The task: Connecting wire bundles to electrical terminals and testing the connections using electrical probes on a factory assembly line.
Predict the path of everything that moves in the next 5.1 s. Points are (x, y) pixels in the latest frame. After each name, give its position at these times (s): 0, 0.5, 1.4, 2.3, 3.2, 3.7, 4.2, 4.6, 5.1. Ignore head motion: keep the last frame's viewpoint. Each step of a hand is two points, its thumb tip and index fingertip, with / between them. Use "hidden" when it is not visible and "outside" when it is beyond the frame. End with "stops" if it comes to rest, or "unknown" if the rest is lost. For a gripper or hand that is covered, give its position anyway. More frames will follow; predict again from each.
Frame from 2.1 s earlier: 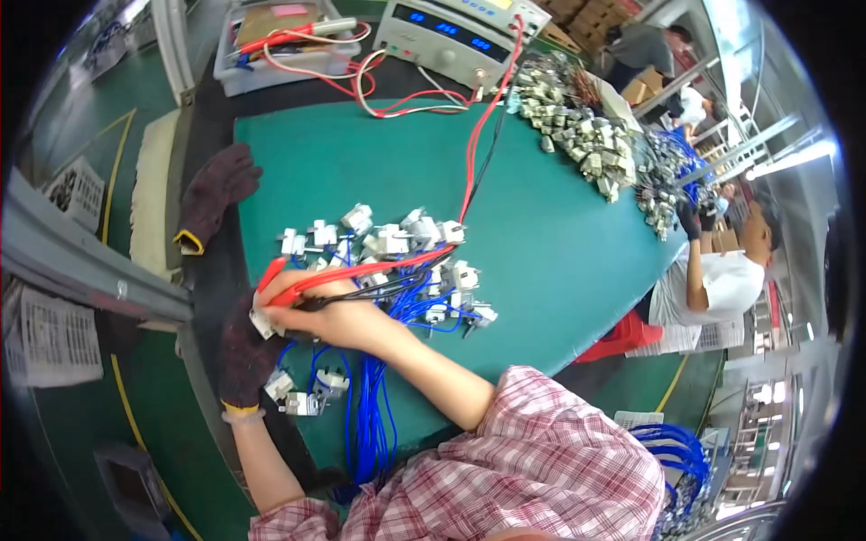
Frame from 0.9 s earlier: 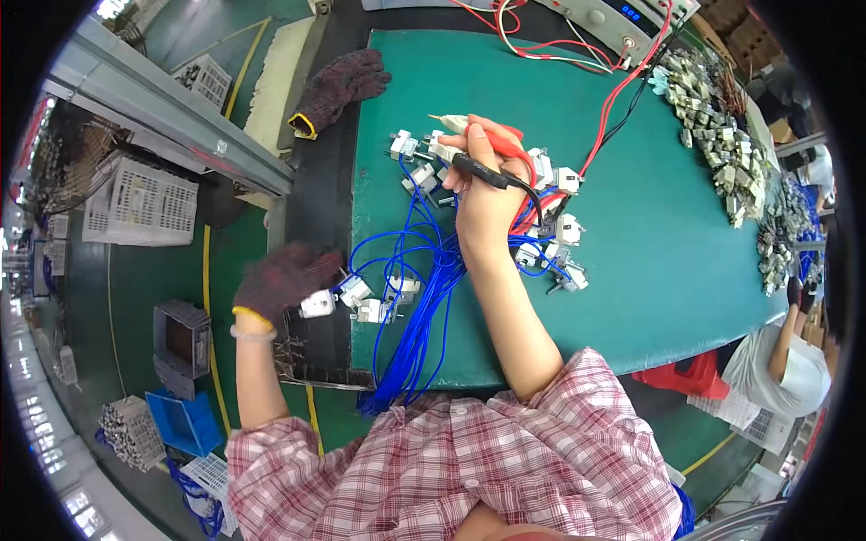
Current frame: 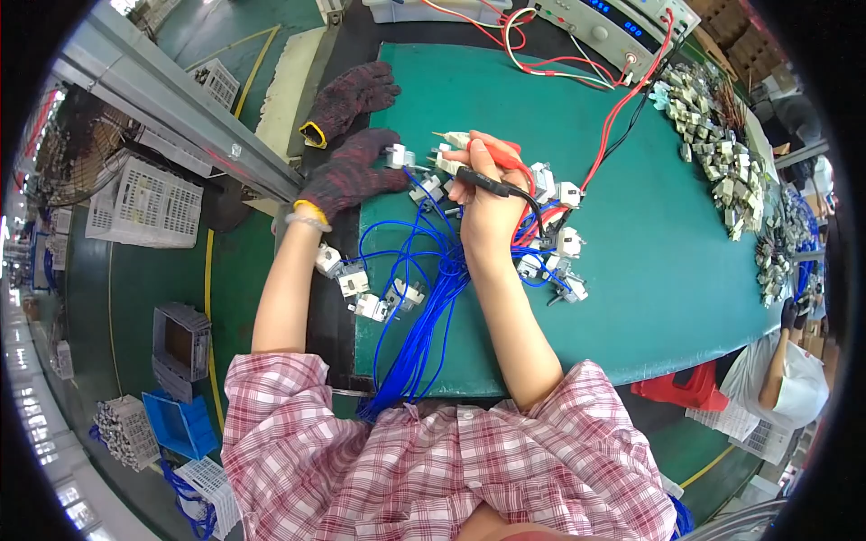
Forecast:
red and black test probes: (482, 162) (416, 186) (404, 188) (394, 190) (402, 186) (409, 182) (403, 190) (406, 191) (392, 189)
white terminal with blue wire: (399, 157) (358, 191) (367, 203) (359, 213) (368, 202) (371, 203) (368, 206) (371, 206) (359, 210)
left hand: (395, 175)/(396, 139) (385, 209)/(376, 165) (386, 221)/(376, 182) (366, 220)/(362, 184) (378, 212)/(367, 172) (387, 220)/(376, 176) (382, 222)/(372, 175) (375, 216)/(370, 178) (362, 218)/(360, 178)
right hand: (483, 142)/(471, 135) (402, 177)/(397, 167) (383, 197)/(377, 186) (367, 195)/(375, 192) (382, 181)/(383, 182) (403, 155)/(389, 178) (389, 180)/(386, 180) (384, 194)/(383, 188) (368, 202)/(371, 192)

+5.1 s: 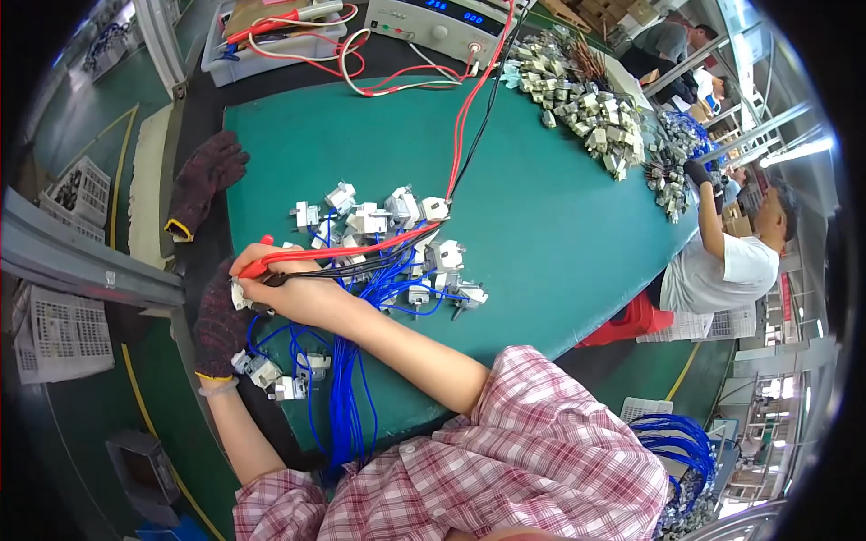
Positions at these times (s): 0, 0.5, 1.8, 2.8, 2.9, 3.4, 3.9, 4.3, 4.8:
red and black test probes: (262, 265) (316, 164) (415, 196) (386, 245) (382, 252) (413, 223) (680, 196) (480, 230) (405, 251)
white terminal with blue wire: (241, 293) (251, 395) hidden hidden hidden hidden hidden hidden hidden
white terminal with blue wire: hidden (296, 251) (327, 257) (335, 270) (334, 273) (317, 264) (244, 379) (256, 340) hidden
white terminal with blue wire: hidden hidden hidden hidden hidden hidden (371, 217) (392, 210) (309, 231)
left hand: (248, 298)/(233, 259) (239, 323)/(231, 287) (341, 279)/(323, 224) (342, 286)/(342, 242) (338, 291)/(338, 245) (313, 286)/(299, 240) (226, 357)/(211, 334) (383, 258)/(380, 219) (291, 249)/(293, 214)
right hand: (244, 286)/(244, 275) (306, 142)/(296, 139) (397, 192)/(386, 189) (362, 263)/(350, 255) (355, 267)/(345, 258) (403, 236)/(397, 220) (688, 180)/(679, 163) (465, 206)/(453, 198) (374, 251)/(375, 249)

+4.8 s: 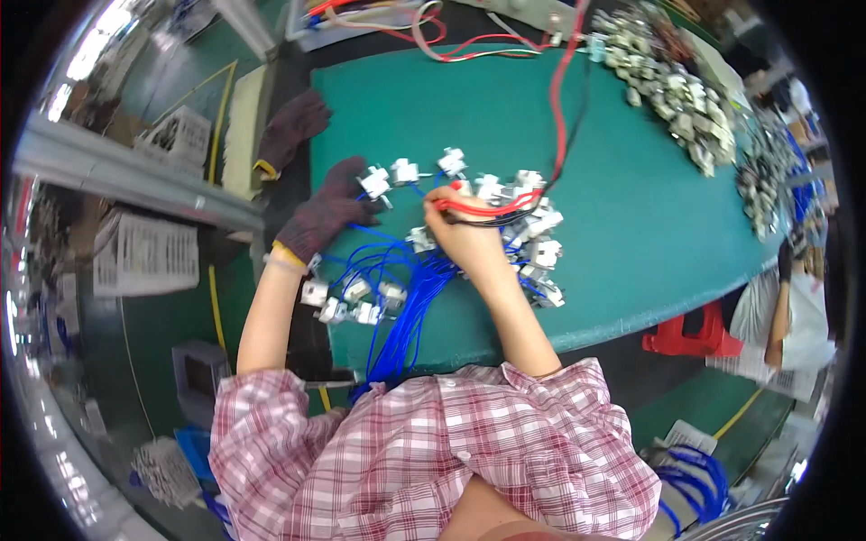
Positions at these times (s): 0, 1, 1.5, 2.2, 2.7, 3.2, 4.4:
red and black test probes: (457, 208) (477, 225) (453, 220) (582, 220) (586, 238) (479, 241) (465, 240)
white terminal with blue wire: (375, 183) (391, 199) (391, 203) (282, 268) hidden hidden hidden
white terminal with blue wire: (405, 170) (405, 170) (405, 170) (405, 170) (407, 172) (404, 212) (405, 244)
left hand: (359, 197)/(366, 168) (410, 231)/(387, 159) (413, 226)/(389, 165) (294, 281)/(273, 258) (400, 194)/(401, 155) (403, 251)/(416, 196) (406, 266)/(410, 212)
right hand: (429, 206)/(430, 204) (455, 211)/(441, 194) (429, 220)/(424, 197) (581, 197)/(565, 183) (593, 216)/(582, 199) (463, 230)/(453, 217) (436, 248)/(429, 229)

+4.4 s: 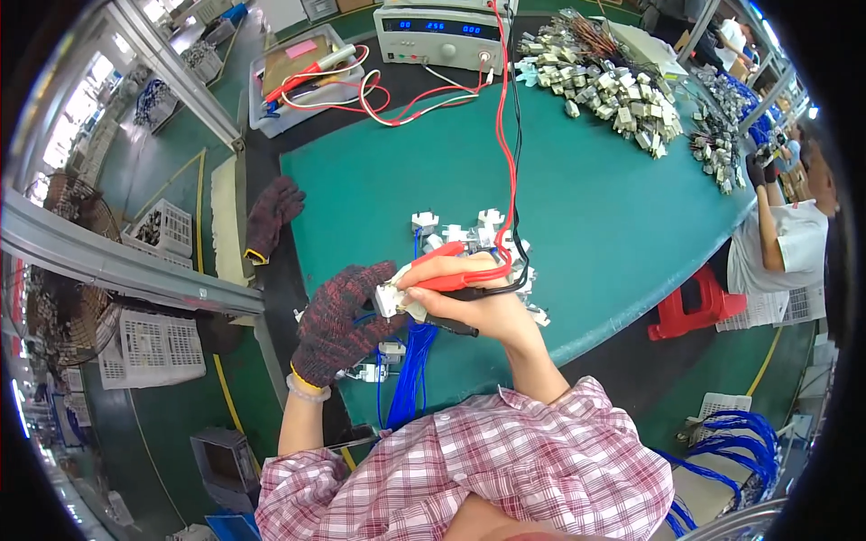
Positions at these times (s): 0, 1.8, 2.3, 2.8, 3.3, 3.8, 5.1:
red and black test probes: (438, 284) (421, 280) (413, 283) (571, 240) (567, 241) (447, 294) (525, 234)
white terminal with blue wire: (387, 299) (364, 287) (357, 294) (315, 335) hidden hidden hidden
white terminal with blue wire: (430, 271) (430, 271) (430, 271) (430, 271) (418, 255) (379, 305) (352, 348)
left hand: (395, 318)/(388, 270) (384, 316)/(369, 258) (380, 311)/(361, 263) (326, 289)/(318, 267) (422, 280)/(416, 238) (394, 332)/(381, 274) (362, 370)/(353, 343)
right hand: (415, 297)/(405, 282) (405, 299)/(393, 283) (392, 294)/(383, 280) (588, 223)/(570, 205) (574, 223)/(558, 208) (427, 294)/(415, 288) (525, 223)/(502, 210)

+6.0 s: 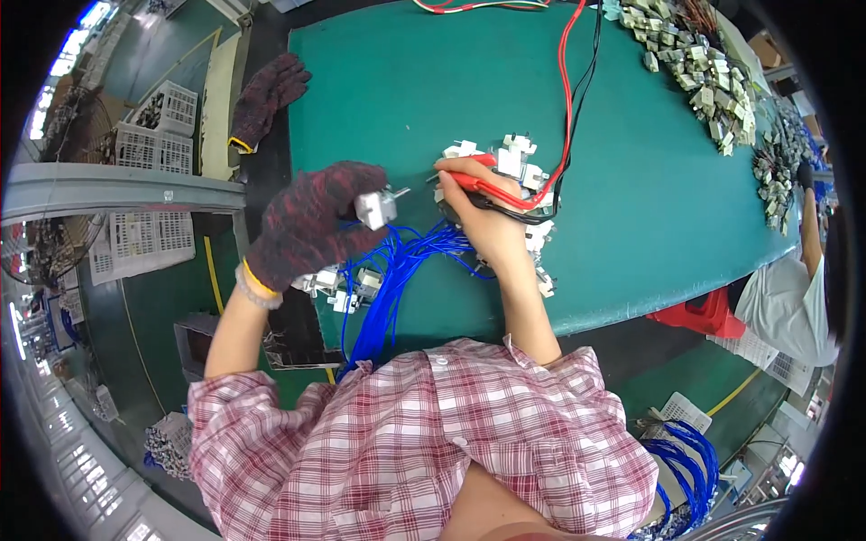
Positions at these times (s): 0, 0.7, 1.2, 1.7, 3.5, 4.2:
red and black test probes: (476, 183) (489, 269) (470, 260) (448, 245) (511, 167) (495, 226)
white terminal with blue wire: (375, 208) (398, 234) (409, 230) (399, 230) (339, 272) (339, 272)
white terminal with blue wire: hidden hidden hidden hidden (396, 189) (435, 200)
left hand: (378, 229)/(383, 182) (420, 265)/(441, 195) (419, 256)/(429, 192) (412, 256)/(417, 197) (396, 208)/(409, 157) (427, 224)/(434, 159)
right hand: (446, 177)/(442, 167) (479, 256)/(463, 244) (448, 250)/(437, 234) (420, 253)/(410, 235) (487, 146)/(482, 137) (470, 218)/(457, 203)

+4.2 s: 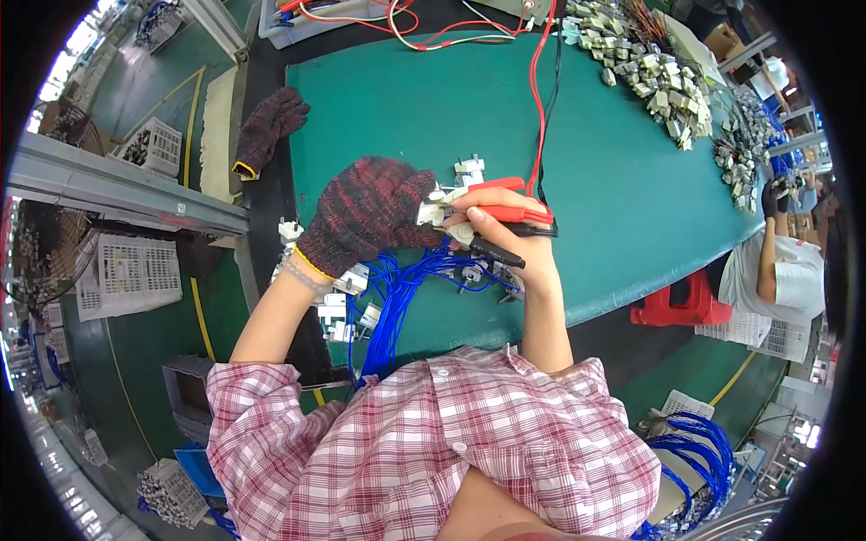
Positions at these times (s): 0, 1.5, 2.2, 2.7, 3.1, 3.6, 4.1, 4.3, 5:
red and black test probes: (490, 219) (444, 213) (475, 185) (462, 202) (437, 226) (428, 232) (520, 176) (523, 185) (533, 199)
white terminal with blue wire: (432, 211) (387, 229) (340, 287) hidden hidden hidden hidden hidden hidden
white terminal with blue wire: (433, 187) (433, 187) (433, 187) (374, 204) (377, 224) (378, 236) (338, 269) (336, 293) hidden
left hand: (427, 231)/(433, 171) (408, 257)/(400, 196) (393, 211)/(386, 171) (375, 229)/(370, 181) (386, 244)/(384, 193) (386, 258)/(374, 207) (351, 281)/(348, 230) (344, 309)/(331, 269) (408, 233)/(415, 189)
right hand: (469, 214)/(456, 204) (424, 232)/(411, 219) (457, 175)/(451, 166) (446, 195)/(433, 188) (418, 229)/(405, 216) (402, 246)/(391, 229) (504, 158)/(489, 151) (522, 165)/(509, 155) (525, 179)/(514, 170)

